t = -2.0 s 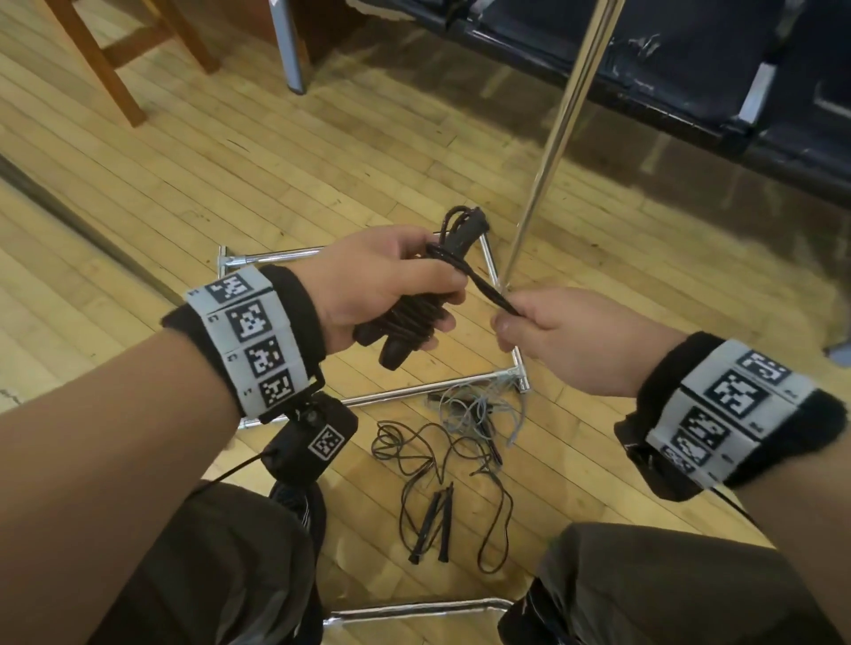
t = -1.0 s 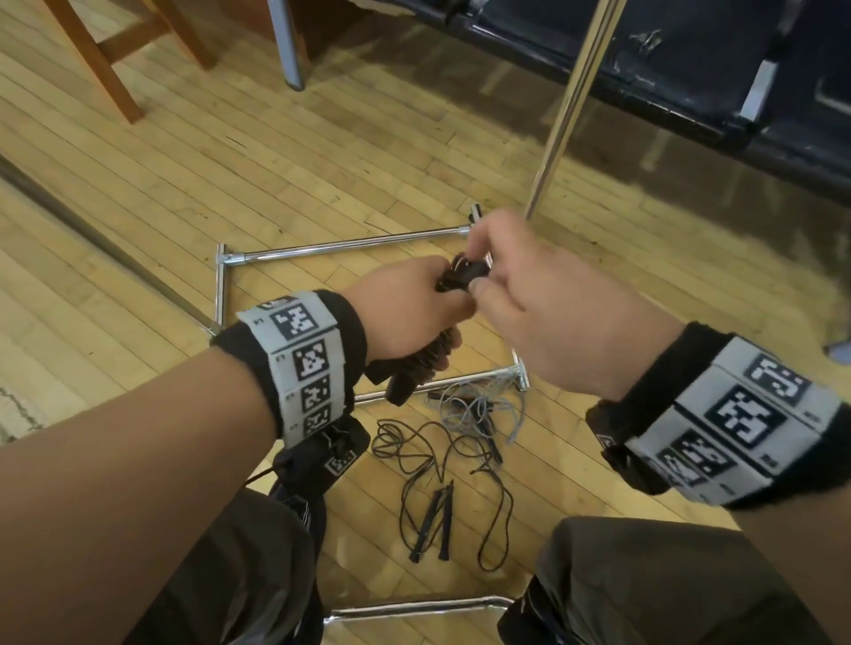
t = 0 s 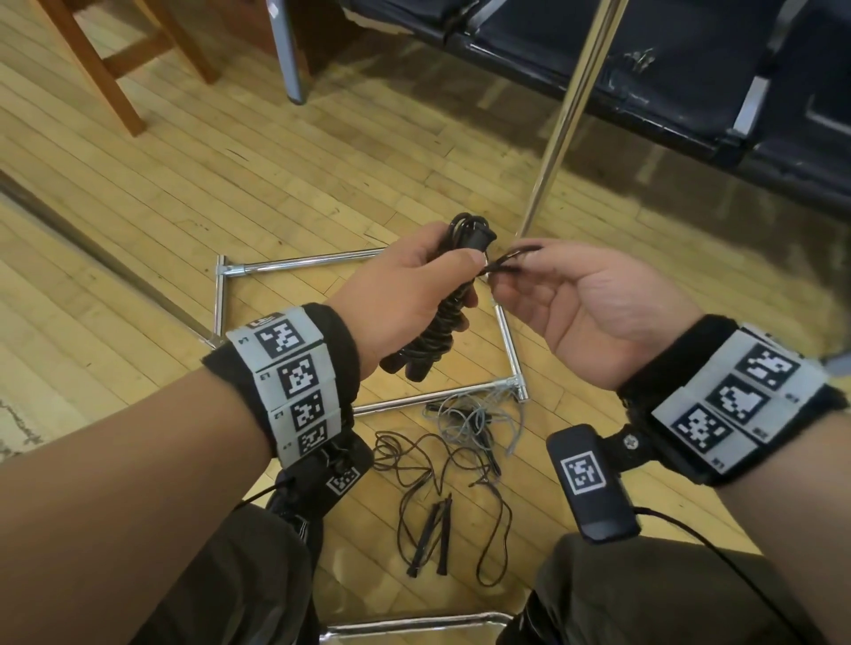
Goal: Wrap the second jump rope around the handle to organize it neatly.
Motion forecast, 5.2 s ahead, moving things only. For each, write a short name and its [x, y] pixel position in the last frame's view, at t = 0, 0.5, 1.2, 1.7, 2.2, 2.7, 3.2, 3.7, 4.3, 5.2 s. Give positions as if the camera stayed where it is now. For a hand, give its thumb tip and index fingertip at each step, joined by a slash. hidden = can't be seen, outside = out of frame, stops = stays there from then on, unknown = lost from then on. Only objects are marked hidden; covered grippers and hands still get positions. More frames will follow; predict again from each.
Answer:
black wrapped jump rope: [445, 306] [444, 312] [455, 299] [452, 304] [463, 310] [458, 315] [466, 305] [471, 269] [465, 281] [459, 289]
left hand: [477, 259]/[484, 263] [488, 258]/[481, 259] [494, 247]/[477, 241] [482, 252]/[452, 242] [492, 266]/[466, 254] [485, 262]/[470, 259] [466, 256]/[465, 265] [461, 242]/[456, 258] [469, 249]/[470, 257] [466, 224]/[471, 242]
right hand: [518, 259]/[507, 244] [505, 253]/[507, 236] [500, 226]/[490, 231] [511, 219]/[485, 202] [514, 240]/[496, 232] [514, 244]/[493, 233] [507, 248]/[485, 238] [507, 241]/[499, 207] [497, 261]/[473, 245] [498, 248]/[505, 232]

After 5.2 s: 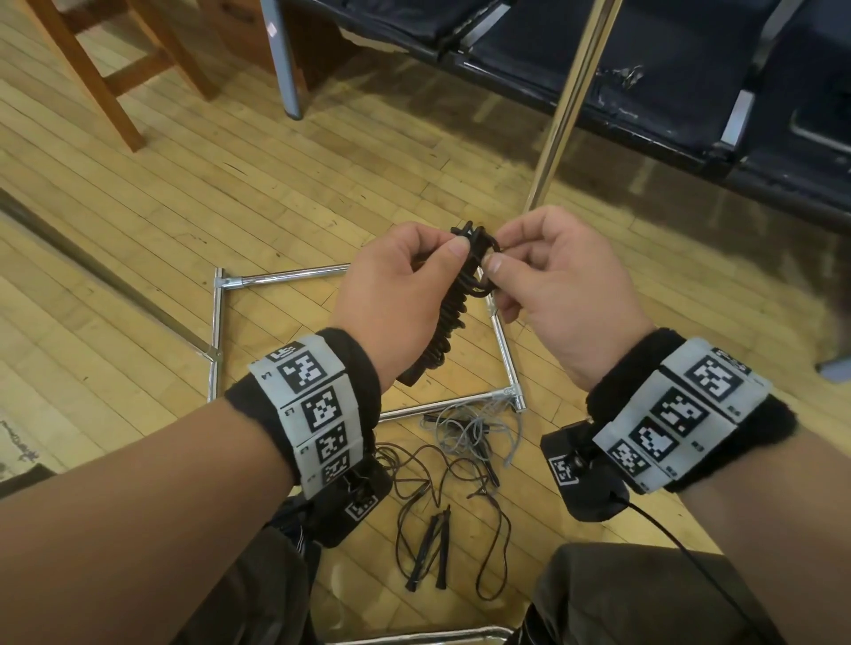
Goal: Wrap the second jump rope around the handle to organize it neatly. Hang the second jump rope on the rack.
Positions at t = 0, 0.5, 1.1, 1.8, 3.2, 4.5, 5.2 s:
black wrapped jump rope: [452, 303] [455, 307] [462, 314] [473, 330] [505, 306] [490, 301] [483, 313]
left hand: [458, 241]/[463, 257] [462, 252]/[453, 251] [478, 264]/[463, 258] [502, 303]/[486, 275] [519, 367]/[509, 362] [507, 335]/[491, 319] [517, 328]/[498, 317]
right hand: [489, 263]/[496, 247] [491, 261]/[488, 252] [498, 274]/[509, 250] [540, 247]/[532, 257] [523, 227]/[518, 232] [537, 223]/[503, 249] [523, 239]/[517, 240]

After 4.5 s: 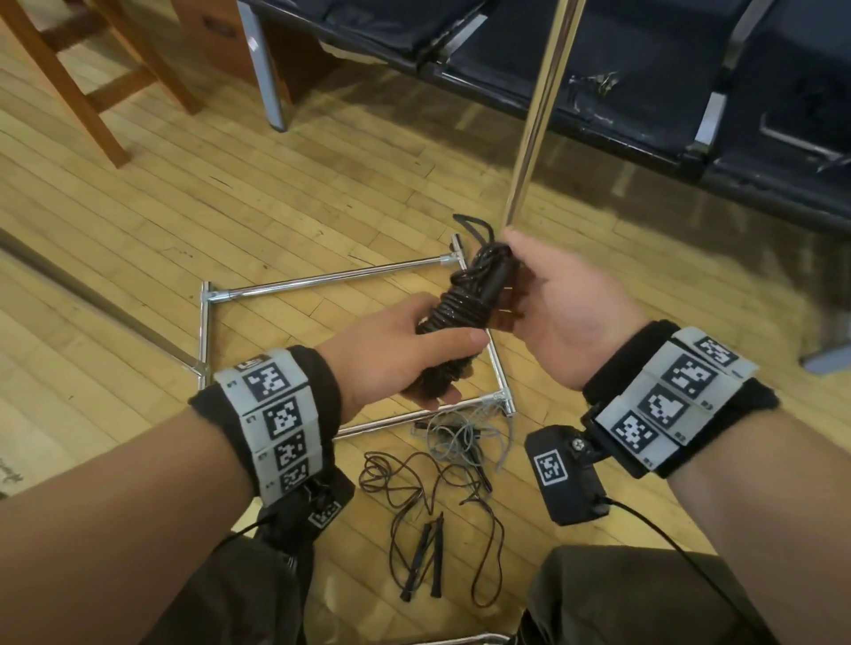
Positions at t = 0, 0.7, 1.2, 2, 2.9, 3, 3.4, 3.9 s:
right hand: [508, 231]/[477, 256] [496, 246]/[490, 248] [496, 238]/[479, 221] unknown

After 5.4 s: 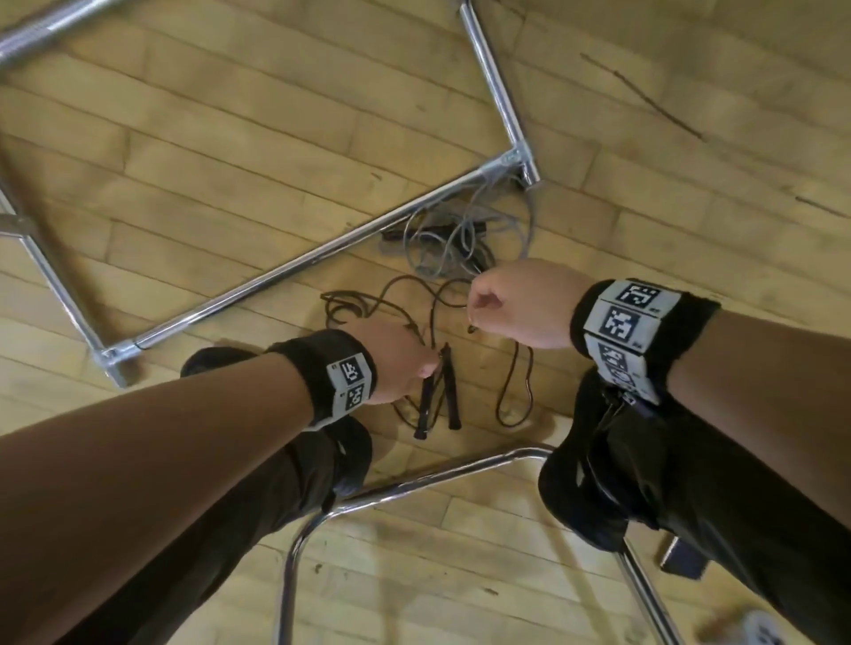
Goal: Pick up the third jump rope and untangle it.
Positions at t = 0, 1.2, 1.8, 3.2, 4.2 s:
gray jump rope with black handles: [459, 235] [478, 295] [460, 272] outside [443, 186]
left hand: [412, 373]/[425, 375] [461, 325]/[459, 293] [408, 307]/[424, 265] unknown
right hand: [470, 307]/[477, 324] [484, 320]/[467, 312] [517, 306]/[491, 286] unknown

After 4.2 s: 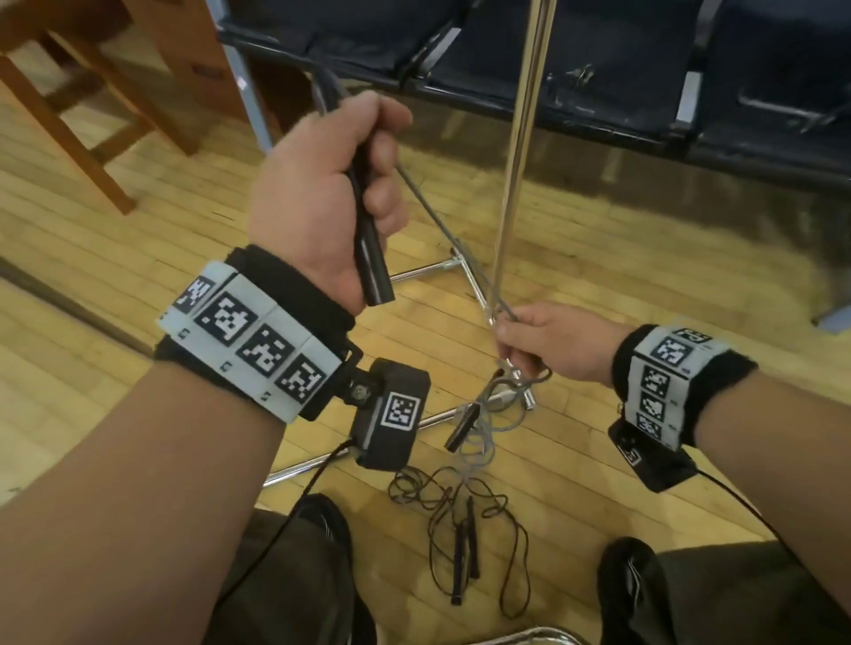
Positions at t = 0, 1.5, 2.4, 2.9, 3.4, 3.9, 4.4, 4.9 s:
gray jump rope with black handles: [485, 379] [480, 240] [491, 363] [432, 266] [506, 325] [500, 336] [461, 265] [470, 368]
left hand: [370, 118]/[392, 128] [352, 103]/[361, 129] [476, 264]/[467, 289] [348, 196]/[355, 237] [461, 232]/[471, 194] [483, 225]/[460, 263] [381, 152]/[388, 200] [429, 221]/[440, 214]
right hand: [493, 323]/[502, 356] [528, 311]/[541, 340] [469, 290]/[472, 308] [528, 323]/[533, 343] [484, 293]/[499, 320] [497, 281]/[513, 306] [512, 331]/[519, 351] [514, 329]/[520, 345]

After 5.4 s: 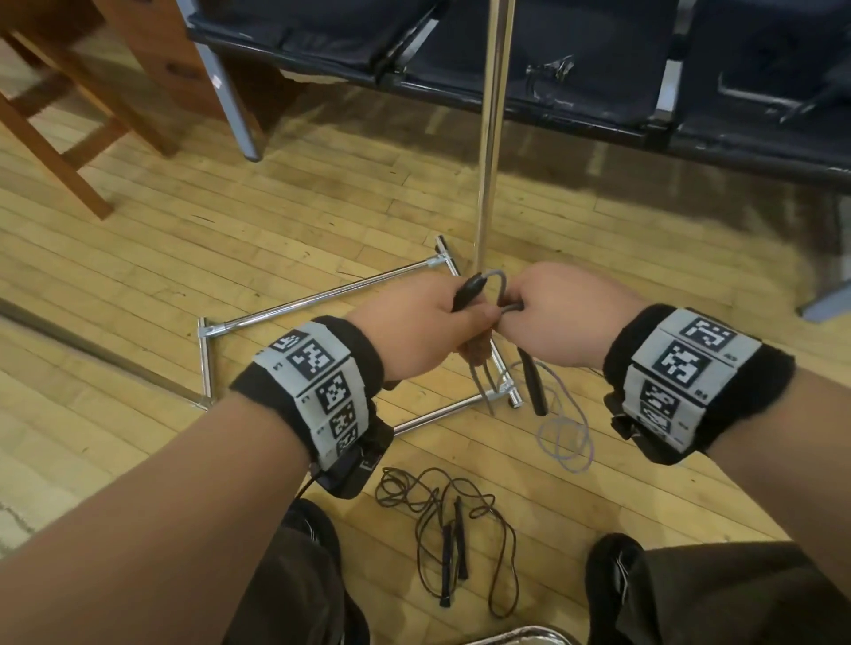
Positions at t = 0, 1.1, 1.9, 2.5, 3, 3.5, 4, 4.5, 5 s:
gray jump rope with black handles: [525, 372] [446, 311] [462, 315] [472, 363] [495, 369] [407, 298] [436, 346] [456, 357] [396, 312]
left hand: [490, 305]/[481, 342] [396, 258]/[396, 289] [417, 213]/[413, 253] [428, 244]/[445, 234] [466, 293]/[441, 319] [315, 177]/[314, 224] [402, 229]/[404, 270] [487, 270]/[478, 313] [334, 154]/[334, 187]
right hand: [497, 310]/[514, 337] [469, 252]/[479, 303] [486, 336]/[490, 358] [457, 330]/[493, 359] [466, 308]/[499, 336] [515, 346]/[547, 372] [463, 308]/[492, 333] [464, 299]/[477, 330] [477, 323]/[484, 343]

